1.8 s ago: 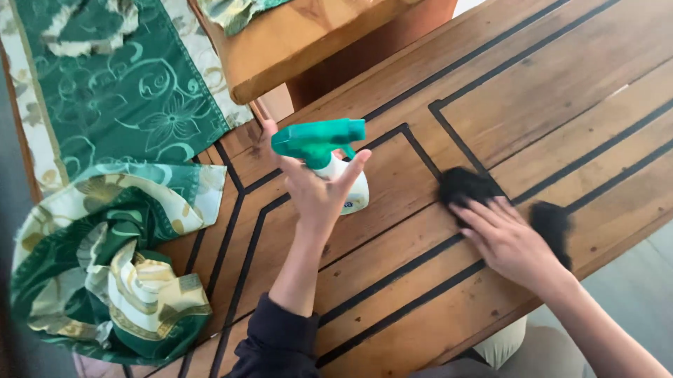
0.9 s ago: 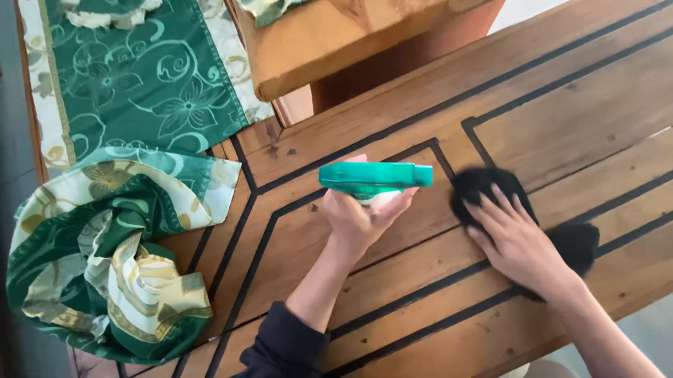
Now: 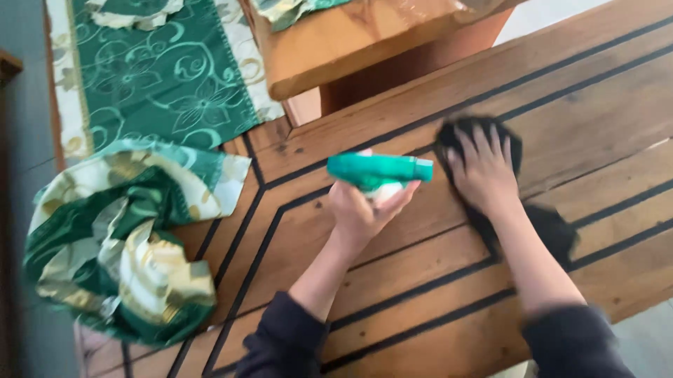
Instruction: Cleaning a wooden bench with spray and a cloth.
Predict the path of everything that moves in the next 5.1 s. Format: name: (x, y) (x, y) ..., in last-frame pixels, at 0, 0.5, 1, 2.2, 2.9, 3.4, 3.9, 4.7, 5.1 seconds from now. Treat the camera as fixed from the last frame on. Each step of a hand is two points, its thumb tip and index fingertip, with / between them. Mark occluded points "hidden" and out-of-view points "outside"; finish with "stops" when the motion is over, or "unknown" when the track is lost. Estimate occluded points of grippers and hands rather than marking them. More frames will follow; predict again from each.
white spray bottle with green trigger: (382, 182) (384, 181) (383, 182) (429, 176) (602, 143) (637, 80) (610, 103) (599, 87) (599, 88)
black wiping cloth: (500, 189) (594, 198) (543, 208) (505, 289) outside outside outside (668, 78) (670, 180)
left hand: (416, 183)/(367, 152) (417, 183)/(378, 162) (417, 182)/(384, 165) (457, 179)/(431, 152) (656, 134)/(631, 115) outside/(659, 59) (619, 140)/(605, 88) (604, 124)/(594, 73) (607, 127)/(591, 76)
right hand: (450, 154)/(457, 127) (544, 194)/(559, 183) (517, 197)/(513, 173) (497, 315)/(489, 297) outside outside outside (659, 94)/(659, 78) (656, 196)/(649, 165)

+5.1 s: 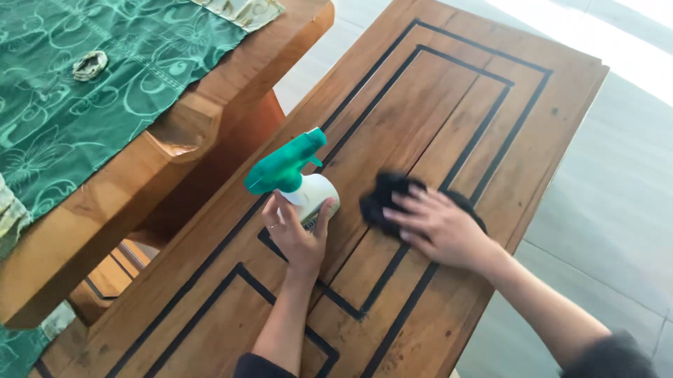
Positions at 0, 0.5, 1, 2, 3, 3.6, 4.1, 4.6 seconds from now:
white spray bottle with green trigger: (299, 186) (311, 186) (314, 187) (297, 206) (306, 156) (290, 176) (293, 137) (315, 112)
black wiping cloth: (412, 208) (407, 200) (424, 187) (461, 163) (450, 110) (440, 102) (440, 115) (439, 106)
left hand: (332, 203)/(278, 187) (333, 214)/(285, 189) (330, 217)/(289, 189) (330, 228)/(280, 218) (337, 137)/(307, 112) (321, 168)/(298, 154) (316, 127)/(302, 88) (333, 107)/(316, 83)
right hand: (411, 225)/(394, 202) (394, 231)/(383, 204) (417, 217)/(407, 197) (447, 203)/(430, 172) (437, 131)/(427, 102) (429, 129)/(422, 99) (425, 140)/(419, 113) (422, 134)/(416, 108)

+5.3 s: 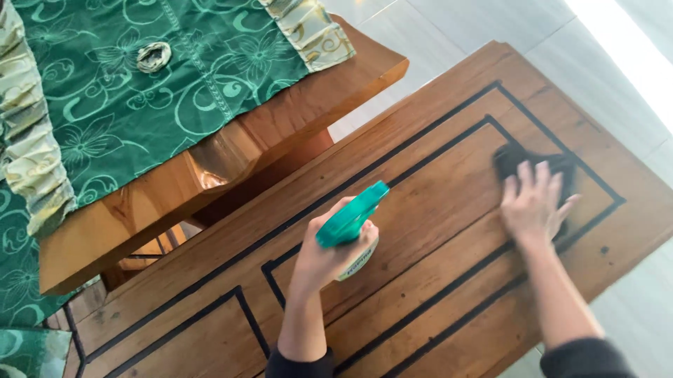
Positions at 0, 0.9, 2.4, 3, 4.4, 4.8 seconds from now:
white spray bottle with green trigger: (352, 233) (320, 234) (371, 212) (386, 199) (381, 176) (389, 165)
black wiping cloth: (534, 181) (419, 141) (486, 115) (484, 77) (535, 186) (476, 125)
left hand: (375, 226)/(372, 209) (343, 237)/(336, 209) (398, 209)/(368, 196) (403, 216)/(379, 191) (401, 160)/(391, 140) (403, 153)/(408, 134)
right hand: (510, 180)/(524, 163) (405, 162)/(391, 147) (470, 119)/(473, 105) (456, 89)/(461, 69) (522, 194)/(528, 168) (452, 136)/(454, 111)

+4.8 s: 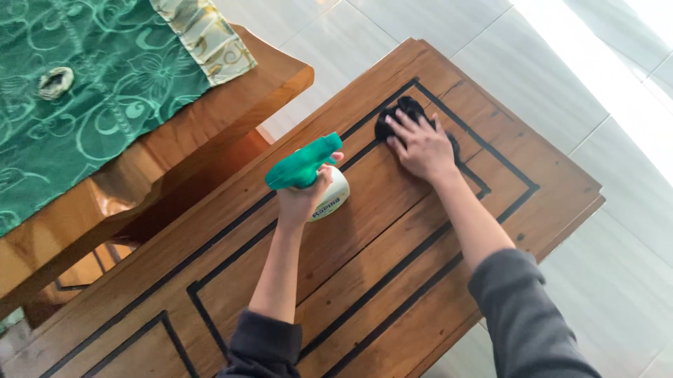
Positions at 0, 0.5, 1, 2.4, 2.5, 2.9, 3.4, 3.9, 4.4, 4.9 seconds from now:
white spray bottle with green trigger: (316, 181) (312, 182) (356, 234) (303, 276) (315, 268) (326, 272) (327, 246) (323, 240) (318, 241) (325, 239)
black wiping cloth: (410, 128) (537, 163) (514, 241) (435, 228) (415, 260) (464, 193) (476, 234) (552, 236) (500, 161) (476, 123)
left hand: (328, 167)/(329, 148) (324, 173)/(323, 149) (384, 231)/(391, 220) (314, 268)/(315, 248) (330, 261)/(323, 238) (355, 281)/(304, 255) (344, 269)/(310, 249) (341, 266)/(312, 241) (339, 261)/(309, 236) (346, 260)/(322, 235)
right hand: (389, 141)/(389, 116) (515, 166)/(533, 145) (492, 248)/(504, 228) (414, 253)/(405, 242) (406, 283)/(395, 271) (446, 216)/(444, 208) (449, 251)/(449, 224) (515, 249)/(514, 231) (491, 162)/(486, 145) (461, 123)/(459, 111)

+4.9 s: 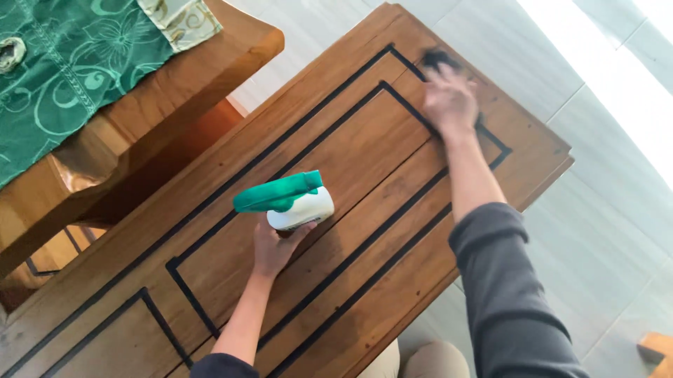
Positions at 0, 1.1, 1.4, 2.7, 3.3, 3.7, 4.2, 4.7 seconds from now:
white spray bottle with green trigger: (291, 204) (303, 203) (304, 210) (302, 194) (304, 196) (291, 195) (309, 196) (309, 207)
black wiping cloth: (445, 82) (471, 207) (511, 173) (357, 261) (381, 251) (519, 165) (432, 158) (344, 271)
left hand: (314, 224)/(289, 201) (318, 232)/(286, 207) (318, 237)/(289, 214) (314, 225)/(281, 201) (318, 226)/(291, 202) (315, 224)/(287, 198) (327, 222)/(299, 199) (313, 241)/(283, 223)
right hand: (430, 82)/(428, 70) (457, 206)/(470, 193) (490, 162)/(506, 142) (357, 273)/(343, 252) (365, 268)/(356, 241) (503, 167)/(518, 143) (401, 169)/(408, 143) (331, 279)/(340, 253)

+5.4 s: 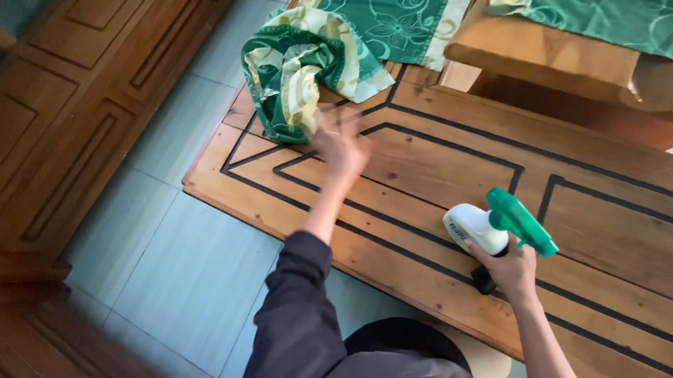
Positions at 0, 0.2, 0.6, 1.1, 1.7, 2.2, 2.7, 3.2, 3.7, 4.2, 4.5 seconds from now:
white spray bottle with green trigger: (490, 228) (494, 224) (575, 261) outside outside outside outside outside outside outside outside
black wiping cloth: (486, 276) (482, 273) (546, 306) outside outside outside outside outside outside outside hidden
green and cream patterned table runner: (303, 73) (305, 69) (420, 169) (486, 214) (612, 342) outside outside outside outside outside outside
left hand: (361, 137)/(352, 112) (314, 132)/(308, 114) (468, 301)/(490, 286) (517, 220)/(502, 195) (620, 357)/(647, 344) outside outside outside outside outside outside
right hand: (468, 244)/(487, 228) (468, 239)/(490, 225) (543, 269)/(579, 266) outside outside outside outside outside outside outside outside

